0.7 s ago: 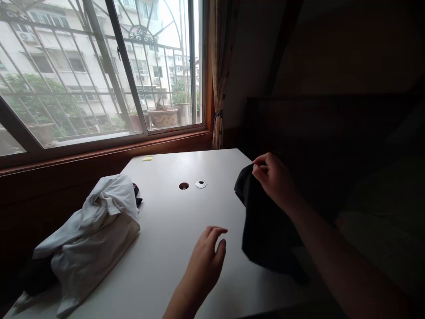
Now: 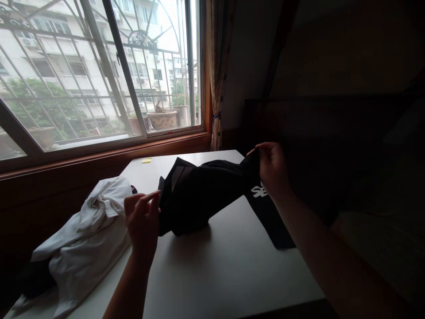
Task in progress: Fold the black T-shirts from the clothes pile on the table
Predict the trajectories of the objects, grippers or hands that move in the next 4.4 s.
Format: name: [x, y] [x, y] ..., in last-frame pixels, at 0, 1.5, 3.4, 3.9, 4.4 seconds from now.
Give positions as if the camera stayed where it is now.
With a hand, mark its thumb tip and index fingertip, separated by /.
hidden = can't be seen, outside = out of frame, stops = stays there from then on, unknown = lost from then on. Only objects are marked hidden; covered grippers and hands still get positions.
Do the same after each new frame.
plain black garment: [203, 191] [199, 216] [117, 207] [117, 203] [117, 203]
left hand: [160, 198]/[159, 194] [149, 195]/[151, 195] [109, 192]/[100, 188] [106, 191]/[95, 181] [115, 196]/[111, 190]
right hand: [258, 148]/[258, 146] [244, 178]/[243, 182] [215, 223]/[211, 223] [216, 222]/[211, 222] [220, 217]/[214, 216]

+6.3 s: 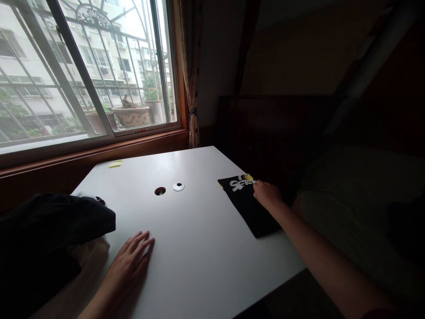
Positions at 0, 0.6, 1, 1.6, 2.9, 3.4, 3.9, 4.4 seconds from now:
black printed T-shirt: [252, 206] [197, 187] [174, 211] [190, 232] [189, 246] [190, 256] [190, 255] [181, 251]
left hand: [145, 253]/[154, 240] [145, 253]/[154, 242] [146, 252]/[151, 234] [162, 262]/[170, 254] [111, 257]/[126, 271] [140, 257]/[147, 258] [154, 261]/[160, 256] [116, 250]/[115, 246]
right hand: [257, 192]/[256, 190] [203, 149]/[206, 149] [223, 146]/[225, 146] [200, 212]/[200, 211] [232, 198]/[224, 209] [204, 225]/[202, 226] [228, 182]/[225, 185] [238, 189]/[241, 185]

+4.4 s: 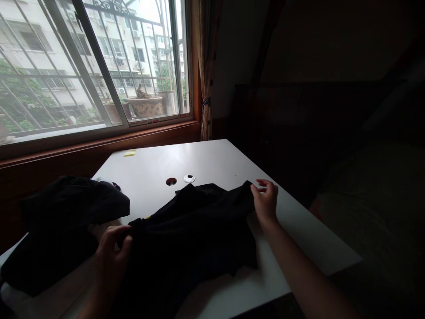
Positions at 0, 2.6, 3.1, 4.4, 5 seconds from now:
black printed T-shirt: [193, 244] [59, 226] stops
left hand: [130, 234]/[129, 230] [86, 203]/[86, 193] [171, 230]/[180, 216] [158, 224]/[168, 219] [158, 234]/[171, 226]
right hand: [253, 185]/[257, 181] [205, 218]/[203, 221] [207, 213]/[205, 217] [204, 218]/[202, 221] [207, 217]/[205, 220]

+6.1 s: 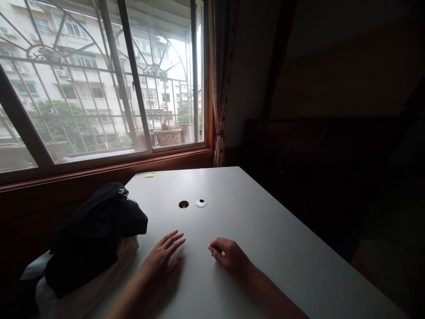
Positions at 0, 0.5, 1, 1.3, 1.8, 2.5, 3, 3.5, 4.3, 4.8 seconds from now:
left hand: [177, 255]/[188, 240] [190, 275]/[194, 240] [199, 278]/[200, 241] unknown
right hand: [212, 249]/[210, 253] [209, 278]/[201, 239] unknown

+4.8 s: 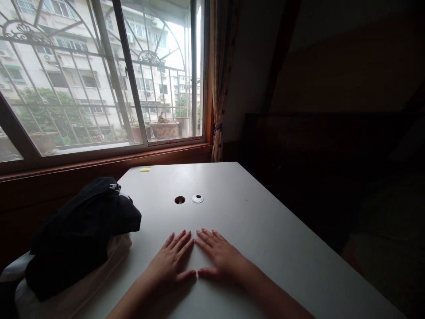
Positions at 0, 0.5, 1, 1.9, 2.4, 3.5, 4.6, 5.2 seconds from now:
black printed T-shirt: [73, 233] [73, 233] [73, 233] [73, 233] [92, 225] [219, 238] [200, 232] [201, 228]

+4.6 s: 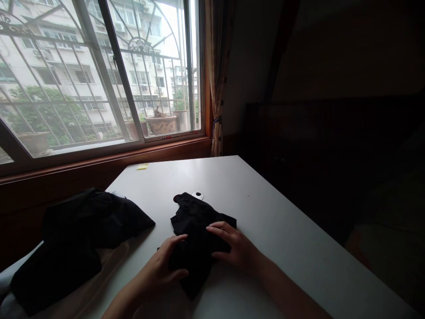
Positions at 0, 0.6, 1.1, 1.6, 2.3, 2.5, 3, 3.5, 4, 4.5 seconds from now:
black printed T-shirt: [198, 239] [198, 235] [199, 235] [193, 235] [199, 235] [199, 235] [199, 235] [201, 235] [208, 234] [203, 238]
left hand: [183, 267]/[186, 238] [163, 241]/[168, 237] [163, 232]/[168, 235] [172, 237]/[176, 233] [171, 238]/[173, 231] [170, 237]/[172, 231] [171, 242]/[173, 229] [176, 247]/[175, 227] [164, 242]/[170, 225] unknown
right hand: [215, 256]/[209, 230] [239, 214]/[237, 215] [247, 212]/[250, 212] [216, 263]/[203, 236] [252, 215]/[251, 215] [254, 214]/[252, 213] [237, 220]/[239, 212] [236, 239]/[233, 232] [254, 208]/[251, 209] [254, 151]/[253, 152]

